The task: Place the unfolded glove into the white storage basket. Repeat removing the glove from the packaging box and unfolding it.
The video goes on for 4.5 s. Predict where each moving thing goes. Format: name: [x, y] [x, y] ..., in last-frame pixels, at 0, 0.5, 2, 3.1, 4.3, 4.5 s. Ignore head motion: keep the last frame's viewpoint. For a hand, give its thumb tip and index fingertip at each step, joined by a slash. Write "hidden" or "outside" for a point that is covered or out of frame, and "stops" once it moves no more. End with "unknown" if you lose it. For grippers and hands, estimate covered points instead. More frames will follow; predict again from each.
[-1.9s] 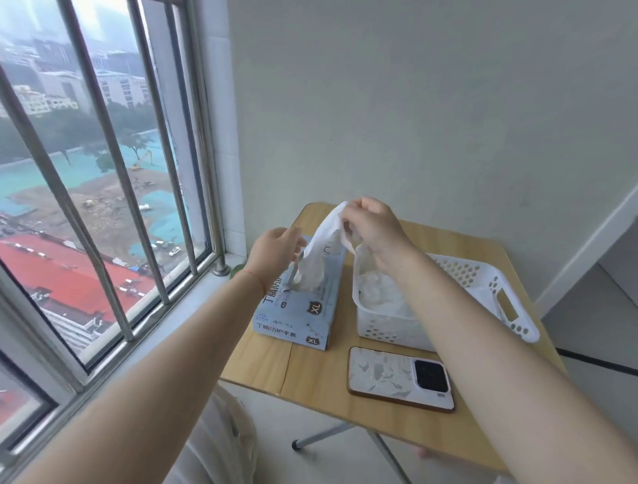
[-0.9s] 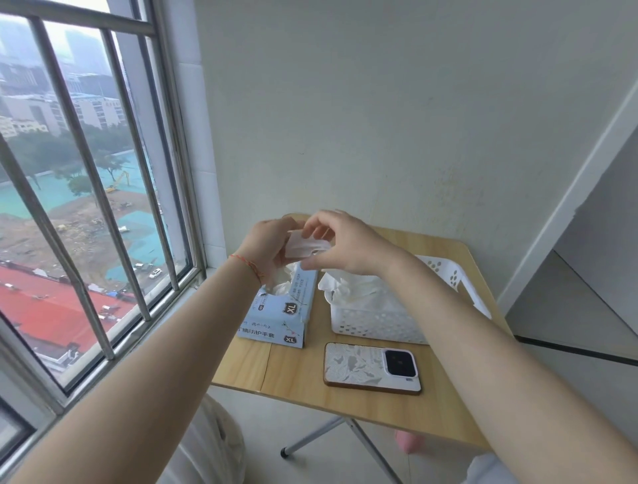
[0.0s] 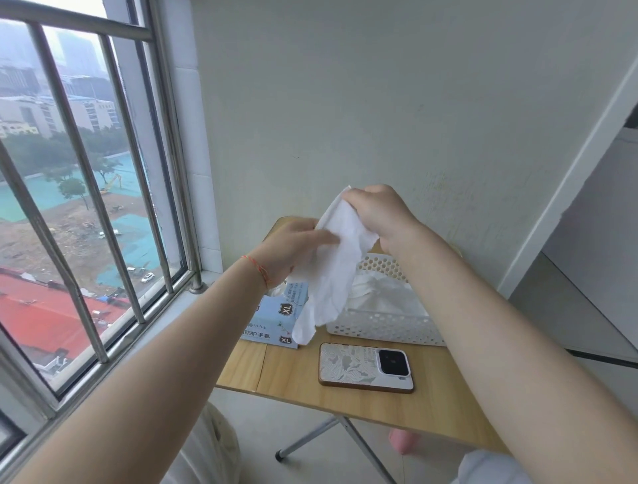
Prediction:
white disposable glove: [331, 261] [340, 277] [393, 293] stops
left hand: [338, 237]/[333, 245] [314, 250]/[316, 255] [390, 312]/[383, 278] [293, 287]/[271, 252] [294, 306]/[261, 255] [294, 306]/[259, 254]
right hand: [344, 196]/[362, 199] [372, 245]/[377, 251] [393, 306]/[397, 275] [287, 264]/[286, 262] [278, 268]/[291, 261] [288, 272]/[288, 271]

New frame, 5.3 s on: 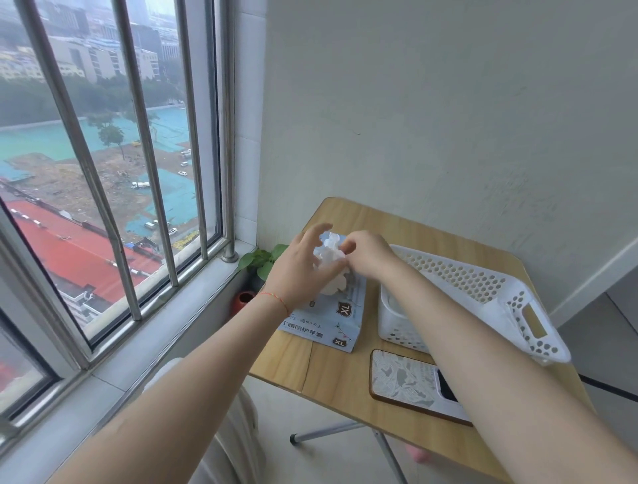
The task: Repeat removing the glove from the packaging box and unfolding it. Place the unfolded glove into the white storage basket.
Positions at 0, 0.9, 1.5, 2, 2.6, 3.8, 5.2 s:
white disposable glove: [330, 250] [372, 261] [435, 201] [532, 234] hidden [538, 310] [534, 316]
white disposable glove: hidden hidden hidden hidden hidden [344, 244] [342, 257]
left hand: [345, 258]/[333, 227] [330, 233]/[318, 249] [345, 160]/[350, 164] [352, 181]/[353, 191] [449, 193]/[448, 222] [434, 261]/[419, 260] [325, 248]/[317, 257]
right hand: [346, 257]/[346, 260] [377, 231]/[365, 231] [377, 235]/[358, 234] [392, 243]/[391, 245] [430, 222]/[416, 228] [494, 274]/[504, 294] [358, 237]/[348, 241]

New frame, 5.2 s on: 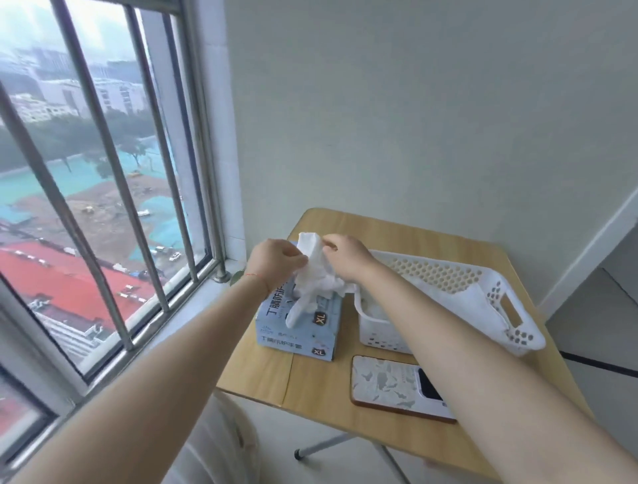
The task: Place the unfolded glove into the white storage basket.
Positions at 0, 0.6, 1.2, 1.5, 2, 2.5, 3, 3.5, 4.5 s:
white disposable glove: [315, 267] [315, 260] [316, 260] [320, 257] [321, 268] [304, 264] [289, 264] [310, 212] [383, 317]
left hand: [298, 260]/[292, 270] [304, 276]/[305, 256] [314, 276]/[309, 256] [317, 271]/[309, 253] [325, 247]/[314, 242] [288, 247]/[298, 252] [271, 227]/[273, 232] [283, 188]/[283, 193] [375, 274]/[367, 279]
right hand: [330, 246]/[322, 250] [323, 232]/[328, 233] [330, 239]/[334, 239] [334, 227]/[336, 234] [329, 224]/[332, 235] [329, 248]/[320, 239] [335, 255]/[322, 248] [354, 209]/[337, 228] [373, 250]/[372, 261]

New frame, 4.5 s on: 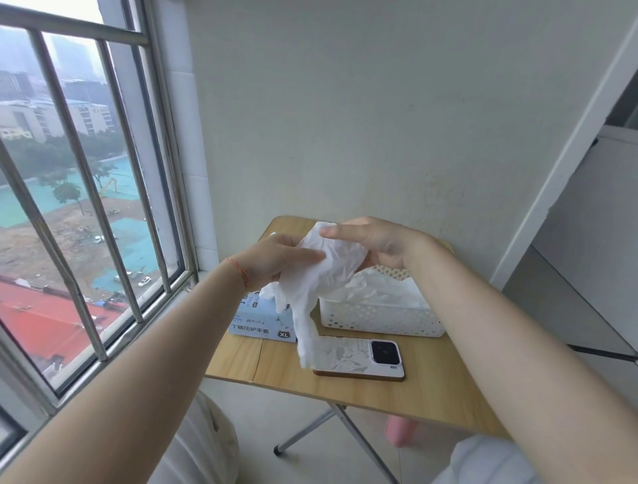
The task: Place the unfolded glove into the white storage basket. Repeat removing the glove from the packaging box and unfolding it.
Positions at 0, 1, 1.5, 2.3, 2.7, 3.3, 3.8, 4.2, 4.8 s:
white disposable glove: [317, 274] [355, 271] [395, 276] [371, 288] stops
white disposable glove: [288, 254] [288, 254] [288, 254] [288, 254] [287, 262] [287, 230] [307, 265] [304, 291] [308, 283]
left hand: [323, 257]/[321, 265] [336, 247]/[333, 253] [359, 249]/[362, 241] [378, 261]/[369, 253] [263, 252]/[268, 249] [276, 223]/[278, 224] [283, 210]/[286, 214] [321, 221]/[319, 237] [316, 252]/[310, 257]
right hand: [320, 236]/[323, 248] [383, 253]/[380, 263] [430, 268]/[430, 248] [399, 256]/[397, 254] [295, 251]/[302, 250] [306, 190]/[309, 196] [317, 240]/[315, 255] [304, 246]/[308, 241] [323, 218]/[327, 232]

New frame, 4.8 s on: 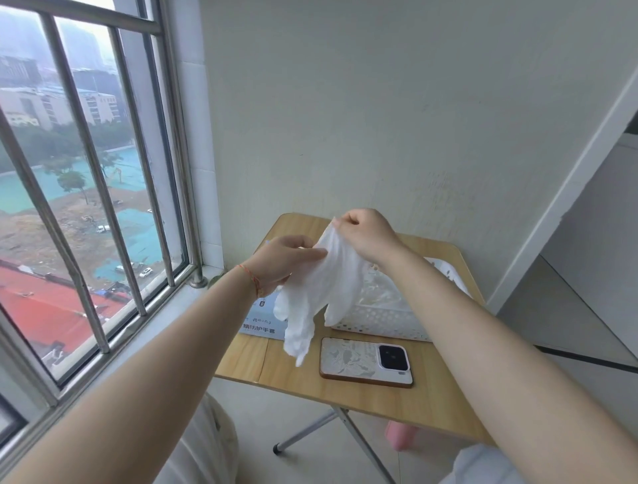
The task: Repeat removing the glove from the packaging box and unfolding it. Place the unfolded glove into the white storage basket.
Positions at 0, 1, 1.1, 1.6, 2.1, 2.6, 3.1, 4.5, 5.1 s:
white disposable glove: [319, 284] [386, 282] [388, 288] [408, 293] [395, 288] [399, 292] [410, 286] [359, 285] [359, 285]
white disposable glove: hidden [313, 254] [313, 254] [313, 254] [313, 254] [313, 254] [313, 254] [294, 243] [302, 247]
left hand: [327, 252]/[321, 258] [363, 251]/[359, 244] [367, 253]/[366, 246] [387, 294]/[397, 279] [357, 278]/[364, 271] [379, 262]/[382, 261] [399, 301]/[381, 281] [287, 242]/[285, 242] [279, 246]/[281, 242]
right hand: [335, 218]/[339, 233] [439, 262]/[435, 266] [444, 270]/[439, 264] [443, 282]/[434, 267] [444, 282]/[432, 263] [446, 281]/[431, 267] [433, 268]/[423, 261] [305, 201]/[301, 217] [333, 214]/[331, 221]

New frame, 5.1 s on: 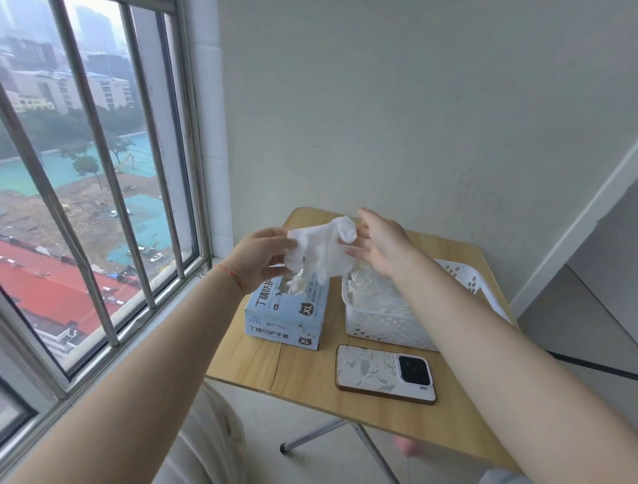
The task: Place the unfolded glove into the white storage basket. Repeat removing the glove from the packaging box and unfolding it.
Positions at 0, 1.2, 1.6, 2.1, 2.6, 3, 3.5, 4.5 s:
white disposable glove: [321, 250] [291, 268] [296, 269] [330, 252] [310, 263] [327, 282] [412, 287] [423, 298]
left hand: [296, 246]/[298, 241] [268, 251]/[268, 240] [303, 244]/[315, 227] [315, 234]/[318, 223] [299, 231]/[310, 241] [314, 249]/[315, 253] [385, 246]/[389, 246] [407, 267]/[393, 257]
right hand: [355, 214]/[353, 221] [322, 257]/[322, 255] [305, 239]/[303, 227] [341, 204]/[346, 208] [336, 187]/[341, 192] [376, 238]/[387, 245] [453, 264]/[457, 271] [445, 264]/[438, 260]

